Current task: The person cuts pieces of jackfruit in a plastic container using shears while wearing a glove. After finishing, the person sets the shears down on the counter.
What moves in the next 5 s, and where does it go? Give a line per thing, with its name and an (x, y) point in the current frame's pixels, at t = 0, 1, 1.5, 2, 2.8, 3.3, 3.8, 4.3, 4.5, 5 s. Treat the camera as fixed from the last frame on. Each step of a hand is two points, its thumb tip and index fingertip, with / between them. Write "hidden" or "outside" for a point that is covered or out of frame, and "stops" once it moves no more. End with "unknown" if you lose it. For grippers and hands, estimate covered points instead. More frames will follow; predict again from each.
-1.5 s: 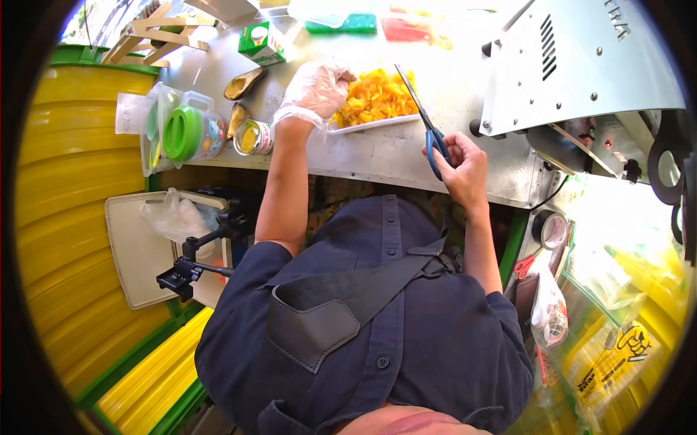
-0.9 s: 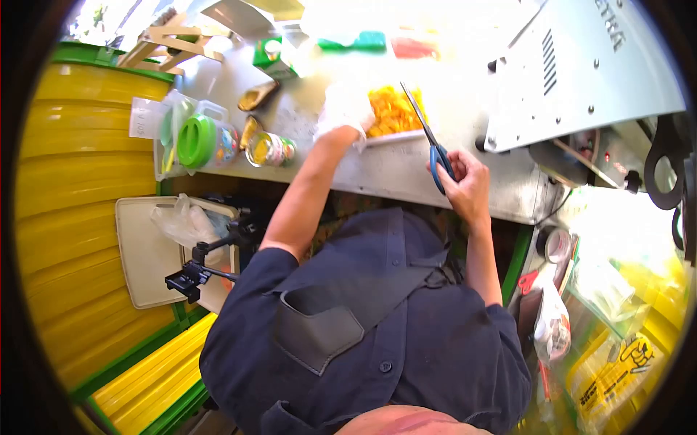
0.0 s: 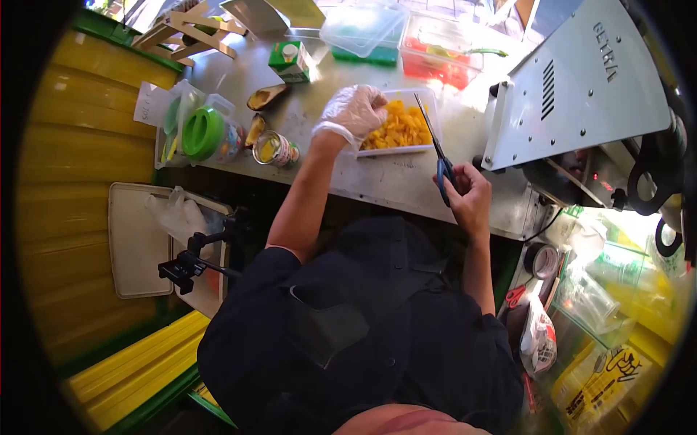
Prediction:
blue-handled shears: (440, 154) (442, 161) (443, 162) (447, 164) (447, 167) (444, 164) (446, 163) (435, 160) stops
left hand: (382, 112)/(381, 104) (378, 124)/(373, 116) (380, 122)/(374, 113) (375, 121)/(387, 114) (395, 117)/(392, 109) (395, 129)/(394, 114) (400, 119)/(392, 107) (396, 105)/(399, 102) (399, 106)/(404, 101) (402, 107)/(403, 98)
right hand: (438, 176)/(451, 179) (444, 183)/(446, 182) (446, 184)/(448, 183) (448, 185)/(450, 184) (449, 188)/(449, 187) (446, 184)/(446, 184) (446, 183)/(446, 183) (432, 181)/(437, 180) (430, 180)/(434, 178) (432, 180)/(430, 181)

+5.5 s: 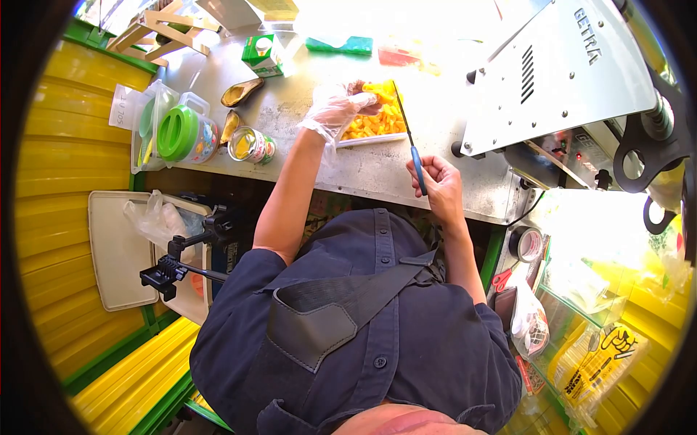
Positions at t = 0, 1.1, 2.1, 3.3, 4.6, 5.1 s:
left hand: (376, 96)/(376, 88) (367, 96)/(372, 84) (361, 108)/(354, 107) (372, 103)/(368, 95) (365, 104)/(360, 99) (371, 107)/(371, 103)
right hand: (412, 163)/(409, 165) (412, 161)/(409, 172) (416, 165)/(415, 173) (410, 169)/(408, 176) (416, 166)/(412, 184) (402, 157)/(400, 173)

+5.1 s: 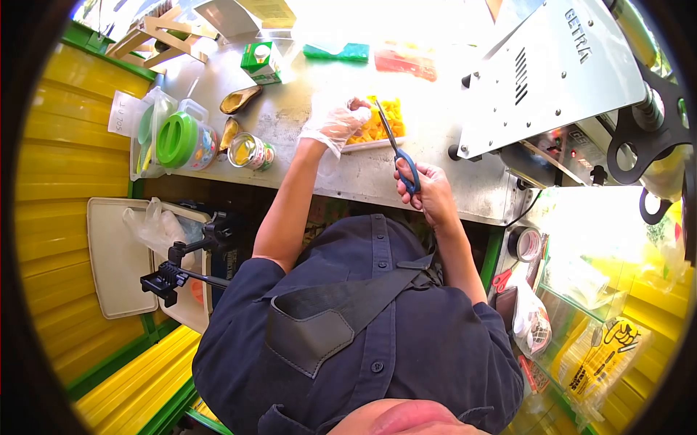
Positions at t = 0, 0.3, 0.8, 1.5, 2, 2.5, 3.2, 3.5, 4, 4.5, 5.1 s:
blue-handled shears: (397, 151) (404, 152) (407, 149) (400, 149) (402, 149) (403, 150) (404, 142) (397, 142) (401, 147) (410, 143) (403, 146)
left hand: (369, 113)/(369, 109) (363, 102)/(366, 98) (369, 103)/(369, 89) (374, 110)/(377, 98) (371, 114)/(372, 95) (374, 119)/(372, 95) (369, 108)/(373, 86) (373, 111)/(377, 90) (373, 111)/(374, 87) (369, 104)/(369, 79) (371, 105)/(375, 77)
right hand: (401, 160)/(398, 176) (405, 165)/(404, 176) (401, 176)/(413, 170) (403, 175)/(416, 167) (407, 176)/(416, 171) (408, 172)/(408, 171) (401, 175)/(421, 162) (399, 174)/(418, 158) (404, 172)/(417, 165) (411, 169)/(419, 165) (406, 174)/(420, 163)

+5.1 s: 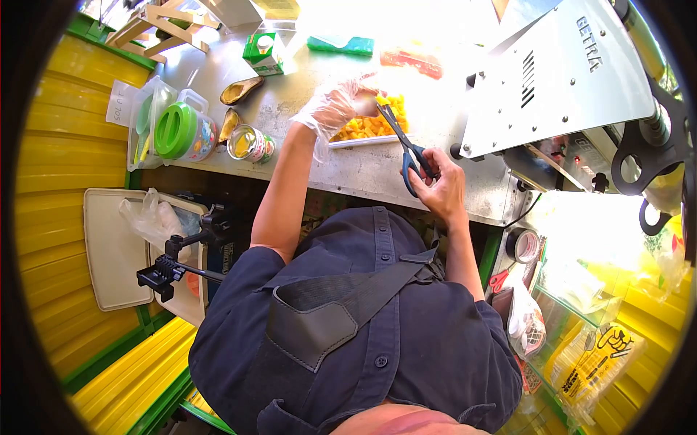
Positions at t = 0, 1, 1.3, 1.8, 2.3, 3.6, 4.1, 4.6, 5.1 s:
blue-handled shears: (406, 144) (409, 142) (408, 143) (407, 148) (413, 147) (410, 127) (412, 123) (417, 121) (432, 137)
left hand: (376, 101)/(380, 73) (376, 98)/(376, 91) (376, 99)/(379, 96) (374, 105)/(376, 100) (358, 104)/(360, 96) (350, 101)/(353, 93) (358, 107)/(359, 99) (359, 111)/(362, 100) (382, 120)/(385, 107)
right hand: (408, 172)/(423, 162) (412, 168)/(424, 162) (411, 170)/(423, 162) (410, 173)/(419, 169) (414, 169)/(424, 168) (420, 146)/(438, 142) (418, 141)/(437, 143) (426, 137)/(445, 136) (439, 154)/(448, 164)

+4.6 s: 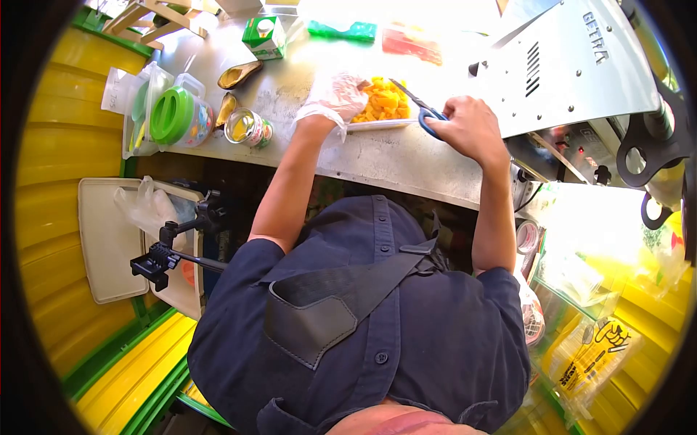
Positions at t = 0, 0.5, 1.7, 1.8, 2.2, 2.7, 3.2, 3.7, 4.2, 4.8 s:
blue-handled shears: (420, 105) (436, 122) (401, 125) (400, 126) (404, 129) (402, 134) (412, 131) (412, 129) (409, 131) (415, 134)
left hand: (361, 95)/(364, 84) (384, 105)/(387, 92) (376, 83)/(383, 77) (378, 84)/(384, 77) (386, 87)/(385, 87) (385, 87)/(384, 88) (377, 89)/(379, 86) (379, 92)/(380, 77) (373, 90)/(375, 71) (373, 88)/(373, 66)
right hand: (429, 122)/(449, 122) (443, 140)/(452, 150) (400, 154)/(415, 147) (401, 154)/(414, 149) (400, 155)/(412, 153) (399, 157)/(406, 157) (409, 157)/(417, 153) (414, 158)/(429, 151) (413, 157)/(426, 154) (416, 157)/(423, 156)

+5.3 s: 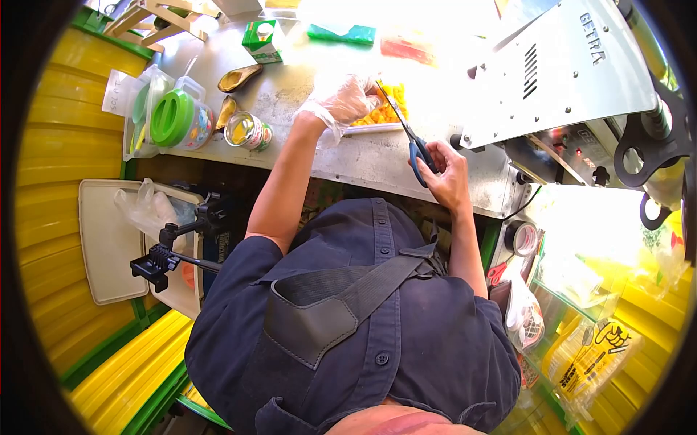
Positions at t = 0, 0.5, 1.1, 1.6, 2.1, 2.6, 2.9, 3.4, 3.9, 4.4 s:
blue-handled shears: (412, 136) (411, 147) (407, 147) (406, 145) (402, 143) (420, 148) (413, 149) (414, 143) (414, 138) (411, 146)
left hand: (380, 101)/(382, 89) (375, 108)/(372, 106) (373, 101)/(372, 98) (372, 101)/(370, 95) (372, 100)/(374, 90) (373, 86)/(374, 88) (374, 91)/(375, 92) (382, 103)/(382, 100) (367, 94)/(365, 96) (367, 97)/(372, 79)
right hand: (416, 160)/(423, 155) (415, 171)/(422, 169) (408, 169)/(418, 169) (407, 167)/(418, 167) (404, 166)/(415, 165) (423, 167)/(423, 167) (417, 168)/(417, 169) (415, 163)/(415, 164) (414, 158)/(414, 161) (413, 167)/(417, 166)

